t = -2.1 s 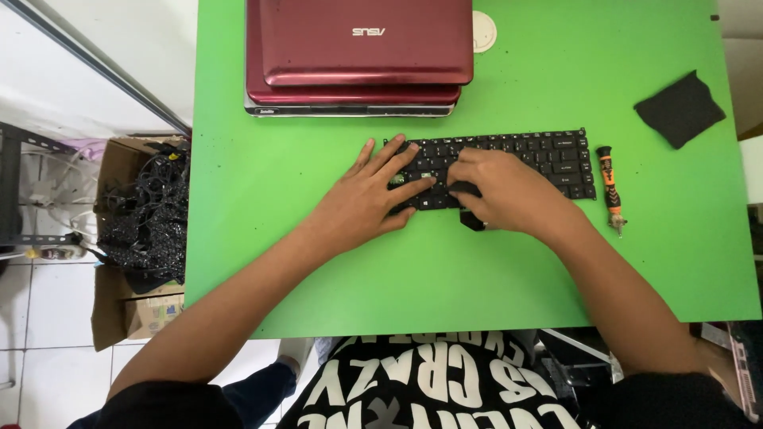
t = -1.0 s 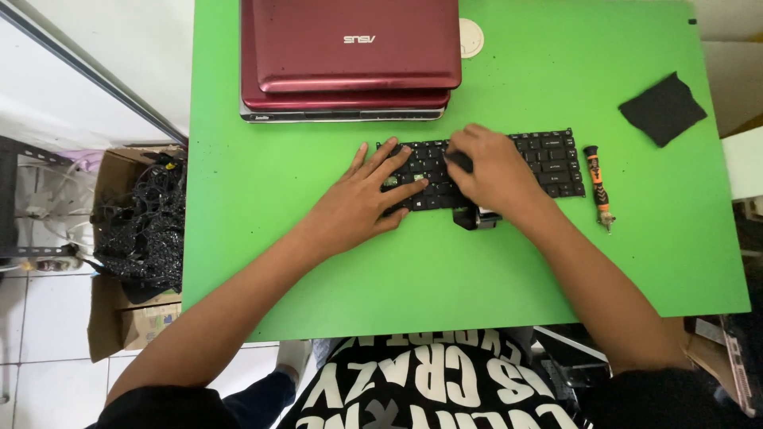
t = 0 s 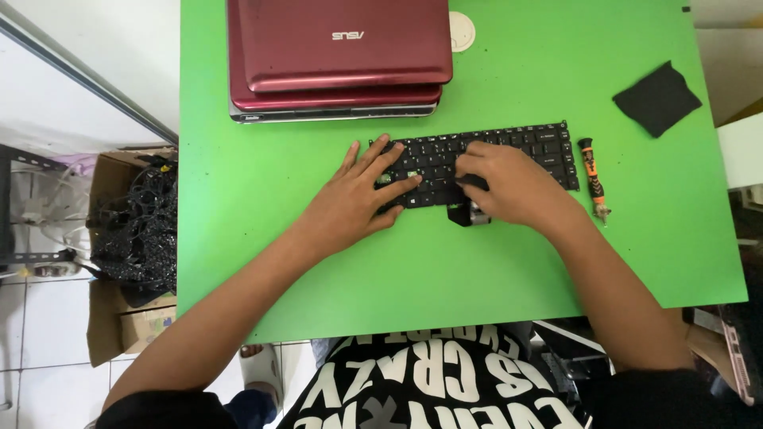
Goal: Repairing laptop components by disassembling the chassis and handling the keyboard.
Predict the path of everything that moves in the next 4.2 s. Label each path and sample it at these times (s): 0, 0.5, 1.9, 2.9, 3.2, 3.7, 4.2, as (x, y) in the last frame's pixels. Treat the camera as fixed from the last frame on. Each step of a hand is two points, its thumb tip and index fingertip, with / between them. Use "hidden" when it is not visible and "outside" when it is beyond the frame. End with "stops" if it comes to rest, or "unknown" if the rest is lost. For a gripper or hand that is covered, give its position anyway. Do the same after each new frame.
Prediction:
black wiping cloth: (472, 182) (468, 189) (465, 185) (469, 141) (459, 143) (473, 139) (463, 146)
left hand: (400, 208)/(419, 180) (400, 208)/(418, 180) (402, 211)/(417, 185) (420, 205)/(433, 171) (429, 200)/(435, 165) stops
right hand: (467, 188)/(459, 182) (460, 193)/(455, 187) (460, 187)/(452, 186) (466, 146)/(460, 140) (454, 143)/(450, 138) (471, 139)/(464, 134) (457, 151)/(453, 144)

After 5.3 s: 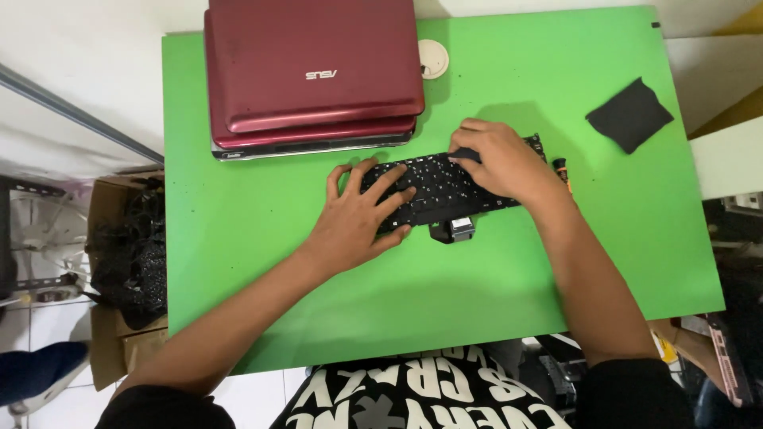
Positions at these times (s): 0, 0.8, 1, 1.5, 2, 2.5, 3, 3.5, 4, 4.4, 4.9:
black laptop keyboard: (452, 186) (456, 182) (456, 182) (444, 185) (434, 188) stops
black wiping cloth: (466, 156) (452, 160) (474, 170) (486, 175) (502, 162) (490, 173) (474, 179) (474, 189) (457, 189) (452, 189) (492, 182)
left hand: (404, 226)/(408, 195) (405, 226)/(408, 195) (406, 226)/(407, 196) (398, 225)/(404, 192) (438, 208)/(440, 170) (437, 209)/(449, 177) (435, 210)/(443, 168) (435, 210)/(442, 168) (438, 212)/(438, 164) (437, 214)/(437, 166) (436, 210)/(446, 174)
right hand: (457, 161)/(455, 157) (446, 165)/(442, 160) (467, 179)/(466, 176) (472, 180)/(472, 171) (484, 163)/(483, 156) (481, 176)/(475, 167) (466, 182)/(458, 172) (466, 195)/(462, 185) (447, 190)/(442, 186) (436, 188)/(434, 184) (478, 186)/(475, 178)

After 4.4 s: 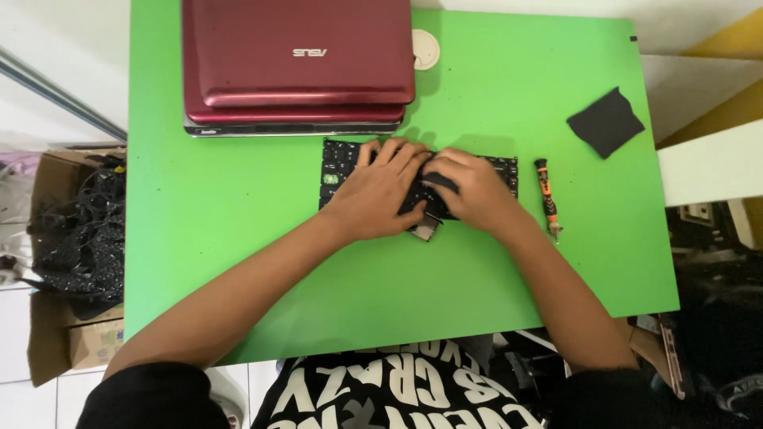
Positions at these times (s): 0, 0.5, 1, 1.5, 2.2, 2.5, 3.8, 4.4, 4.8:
black laptop keyboard: (418, 182) (418, 182) (420, 181) (421, 182) (420, 192) (400, 200) (327, 29) stops
black wiping cloth: (440, 182) (480, 179) (485, 186) (488, 199) (581, 135) (571, 133) (435, 134) (487, 121) (357, 212)
left hand: (424, 207)/(426, 158) (423, 202)/(435, 167) (425, 202)/(437, 167) (425, 200)/(436, 168) (420, 226)/(432, 150) (412, 195)/(413, 158) (335, 16)/outside (358, 37)/(398, 14) (409, 104)/(430, 84)
right hand: (424, 181)/(422, 177) (465, 181)/(463, 173) (474, 191)/(471, 181) (476, 206)/(469, 198) (560, 130)/(570, 115) (550, 137)/(564, 119) (469, 146)/(431, 136) (515, 148)/(491, 138) (400, 223)/(361, 211)

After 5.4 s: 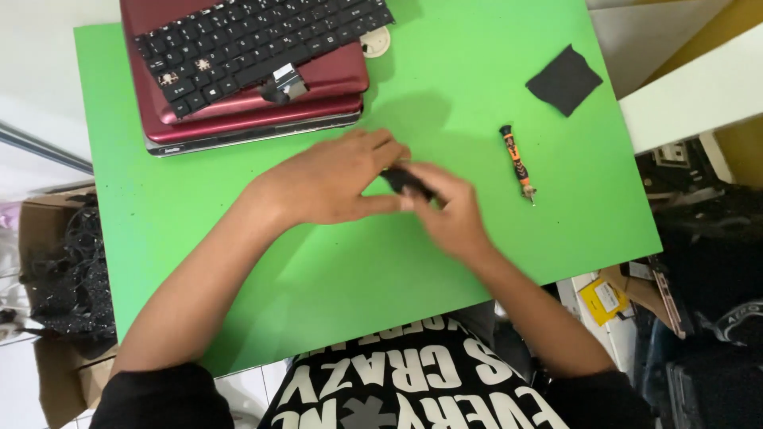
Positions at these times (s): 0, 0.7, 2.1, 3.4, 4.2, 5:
black wiping cloth: (407, 182) (386, 173) (363, 178) (369, 181) (382, 189) (396, 201)
black square cloth: (564, 81) (550, 94) (432, 132) stops
orange and black screwdriver: (517, 162) (517, 162) (484, 130) (442, 159) (447, 160) (448, 165)
small metal screwdriver bit: (533, 203) (533, 203) (438, 120) (398, 155) hidden hidden
left hand: (407, 210)/(398, 171) (369, 176)/(371, 162) (363, 168)/(363, 154) (404, 148)/(408, 144) (406, 143)/(401, 138) (421, 171)/(419, 152)
right hand: (404, 191)/(395, 164) (540, 114)/(540, 95) (494, 130)/(510, 126) (441, 157)/(435, 144) (449, 156)/(455, 159) (422, 170)/(430, 135)

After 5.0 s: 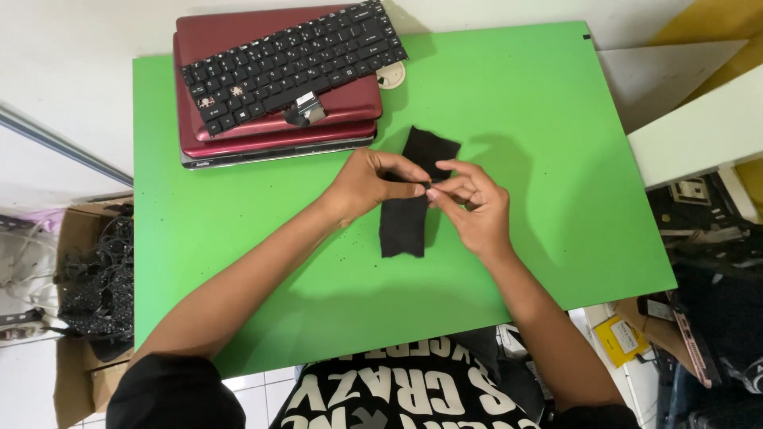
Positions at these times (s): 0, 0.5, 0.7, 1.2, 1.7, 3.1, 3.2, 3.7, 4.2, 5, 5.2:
black wiping cloth: (403, 220) (403, 202) (403, 203) (405, 207) (408, 203) (400, 206) (389, 181) (432, 179) (466, 176) (480, 165) (477, 185)
orange and black screwdriver: (453, 188) (459, 187) (456, 189) (456, 186) hidden (452, 186) (446, 189) (452, 185) (445, 177) (451, 154) (458, 150)
left hand: (428, 193)/(427, 176) (425, 181)/(433, 158) (426, 191)/(440, 180) (432, 191)/(439, 177) (426, 168)/(427, 159) (420, 188)/(427, 165) (402, 160)/(405, 128) (445, 155)/(436, 154) (426, 185)/(426, 173) (428, 167)/(432, 166) (430, 163)/(433, 167)
right hand: (430, 193)/(438, 161) (446, 185)/(461, 162) (439, 189)/(455, 164) (442, 182)/(442, 174) (451, 179)/(440, 170) (437, 187)/(441, 172) (434, 193)/(434, 181) (435, 202)/(451, 152) (451, 173)/(459, 158) (486, 167)/(475, 137) (469, 179)/(459, 164)

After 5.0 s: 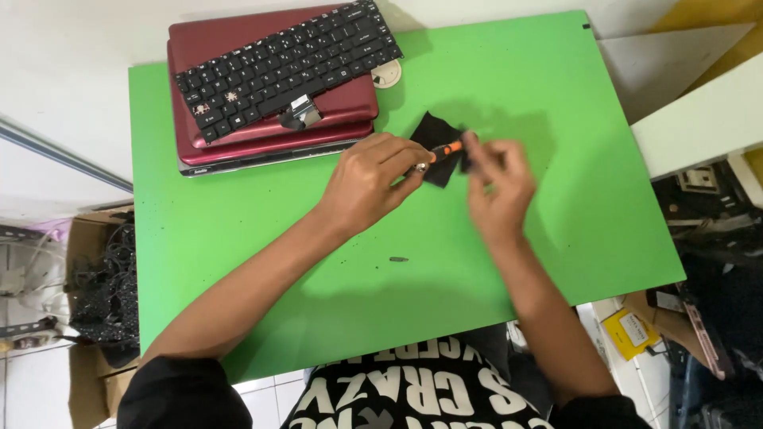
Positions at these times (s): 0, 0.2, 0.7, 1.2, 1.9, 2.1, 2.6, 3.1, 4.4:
black wiping cloth: (477, 161) (475, 181) (477, 156) (498, 136) (477, 175) (514, 142) (471, 161) (486, 138) (450, 148)
orange and black screwdriver: (446, 151) (452, 147) (448, 142) (447, 145) (451, 146) (453, 152) (451, 160) (444, 153) (382, 140)
left hand: (423, 166)/(427, 165) (424, 162)/(428, 166) (423, 159)/(418, 151) (418, 160)/(418, 159) (417, 155)/(421, 166) (423, 170)/(416, 167) (427, 177)/(423, 188) (425, 166)/(418, 177) (392, 148)/(385, 125)
right hand: (483, 163)/(471, 133) (465, 175)/(455, 161) (483, 156)/(477, 135) (504, 137)/(502, 116) (484, 169)/(490, 162) (520, 140)/(526, 118) (468, 168)/(469, 146) (498, 141)/(493, 121) (398, 241)/(399, 222)

